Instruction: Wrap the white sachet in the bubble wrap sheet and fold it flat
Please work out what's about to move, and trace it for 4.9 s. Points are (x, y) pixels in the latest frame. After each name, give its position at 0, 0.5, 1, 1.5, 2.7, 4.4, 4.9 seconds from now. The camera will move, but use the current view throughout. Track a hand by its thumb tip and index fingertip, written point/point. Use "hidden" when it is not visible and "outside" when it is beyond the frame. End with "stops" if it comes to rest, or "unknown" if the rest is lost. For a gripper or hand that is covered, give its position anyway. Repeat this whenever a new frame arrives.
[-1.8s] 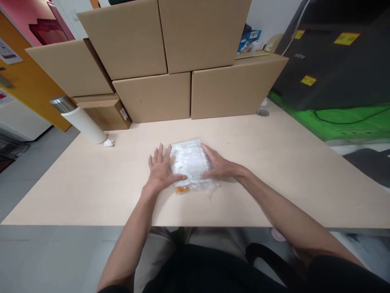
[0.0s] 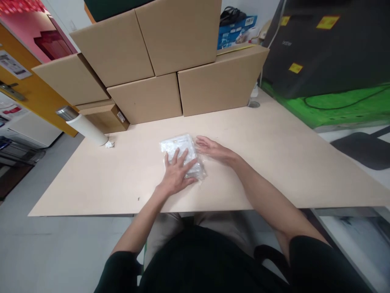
white sachet with yellow print: (181, 157) (178, 158) (168, 163) (159, 167) (165, 172) (142, 168) (157, 158)
clear bubble wrap sheet: (183, 159) (185, 158) (173, 156) (190, 163) (183, 162) (183, 158) (178, 153)
left hand: (195, 179)/(194, 161) (168, 157)/(171, 154) unknown
right hand: (197, 148)/(194, 136) (194, 151)/(191, 139) (211, 134)/(214, 132) (223, 129)/(229, 128) unknown

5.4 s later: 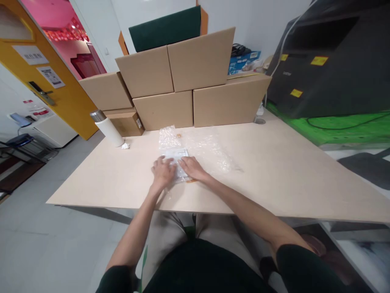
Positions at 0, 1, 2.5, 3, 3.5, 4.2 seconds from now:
white sachet with yellow print: (175, 164) (205, 150) (196, 155) (197, 157) stops
clear bubble wrap sheet: (194, 155) (207, 146) (200, 160) stops
left hand: (174, 164)/(173, 161) (217, 165)/(219, 159) (191, 154)/(181, 143) unknown
right hand: (178, 160)/(179, 165) (225, 143)/(222, 146) (195, 155)/(196, 141) (203, 166)/(200, 144) (211, 170)/(205, 146) (211, 173)/(204, 147)

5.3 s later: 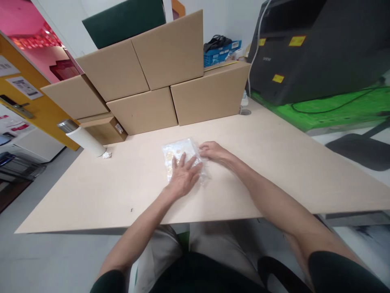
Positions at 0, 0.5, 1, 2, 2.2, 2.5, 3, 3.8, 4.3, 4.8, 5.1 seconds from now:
white sachet with yellow print: (182, 160) (155, 159) (162, 165) (165, 168) (165, 168) (167, 168) (142, 176) (137, 175) (132, 175) (160, 164) (162, 167)
clear bubble wrap sheet: (185, 161) (173, 157) (176, 153) (166, 162) (165, 163) (167, 161) (171, 162) (163, 170) (158, 167) (172, 156) (173, 157)
left hand: (199, 176)/(202, 165) (131, 164)/(136, 160) (148, 178)/(150, 178) (117, 192)/(110, 186) (114, 196)/(107, 190) (155, 180)/(155, 189) (123, 188)/(125, 196) (119, 189)/(118, 188) (119, 178)/(123, 180) (166, 170)/(169, 171) (156, 171)/(156, 165)
right hand: (200, 154)/(197, 150) (203, 138)/(206, 136) (191, 141)/(195, 132) (200, 151)/(200, 141) (201, 151)/(200, 142) (201, 152)/(201, 146) (202, 154)/(202, 149) (157, 170)/(154, 161) (132, 173)/(135, 181) (169, 164)/(168, 164) (166, 165)/(168, 171)

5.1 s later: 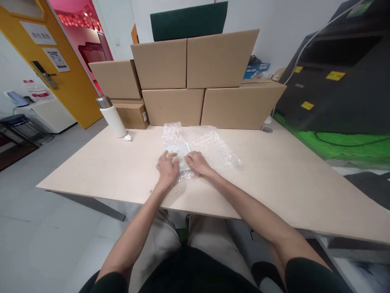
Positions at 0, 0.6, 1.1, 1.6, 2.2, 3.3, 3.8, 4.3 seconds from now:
white sachet with yellow print: (180, 159) (204, 150) (211, 150) (214, 156) (210, 155) (205, 155) (204, 156) (203, 152)
clear bubble wrap sheet: (196, 151) (208, 146) (211, 143) (216, 152) (211, 151) (206, 160) stops
left hand: (177, 160)/(177, 155) (202, 148)/(203, 141) (223, 156)/(222, 148) (223, 176)/(227, 168) (222, 169)/(221, 157) (192, 148)/(188, 141) (198, 171)/(192, 145) (199, 172)/(194, 146)
right hand: (185, 157)/(186, 163) (205, 152)/(206, 142) (222, 139)/(217, 143) (219, 138)/(217, 138) (212, 148)/(212, 145) (213, 150)/(209, 143) (209, 171)/(208, 148) (201, 161)/(202, 142)

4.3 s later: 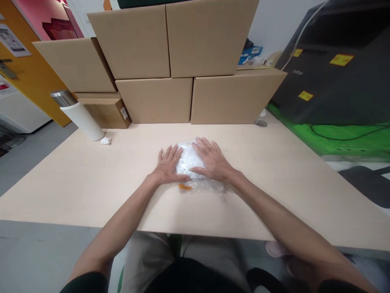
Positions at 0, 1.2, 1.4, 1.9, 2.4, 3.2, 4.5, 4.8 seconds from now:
white sachet with yellow print: (192, 160) (192, 160) (192, 160) (185, 153) (168, 145) (169, 156) (161, 163) (137, 163)
clear bubble wrap sheet: (196, 166) (196, 166) (196, 166) (189, 158) (181, 149) (184, 156) (178, 154) (180, 154)
left hand: (189, 180)/(183, 150) (185, 182)/(182, 150) (189, 185)/(186, 152) (180, 164)/(183, 149) (146, 143)/(152, 139) (127, 175)/(113, 166) (143, 167)/(144, 171) (121, 170)/(121, 174)
right hand: (190, 170)/(191, 145) (202, 182)/(213, 155) (201, 175)/(210, 157) (198, 143)/(196, 140) (197, 154)/(199, 142) (218, 148)/(213, 142) (221, 155)/(221, 158) (223, 156)/(223, 158)

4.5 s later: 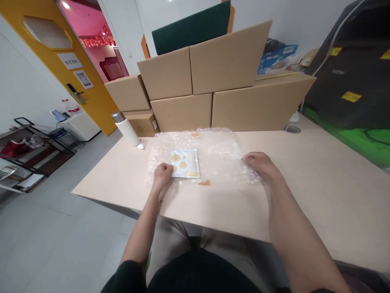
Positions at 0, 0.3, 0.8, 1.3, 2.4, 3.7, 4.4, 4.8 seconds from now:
white sachet with yellow print: (185, 164) (165, 163) (167, 170) (166, 168) (163, 168) (187, 166) (224, 156) (221, 158)
clear bubble wrap sheet: (200, 157) (202, 157) (202, 159) (202, 160) (200, 159) (206, 159) (224, 154) (222, 154)
left hand: (170, 166)/(170, 170) (153, 168)/(152, 171) (155, 173)/(153, 175) (153, 172)/(153, 175) (154, 172)/(152, 172) (178, 163)/(171, 158) (238, 171)/(238, 161) (237, 173)/(238, 162)

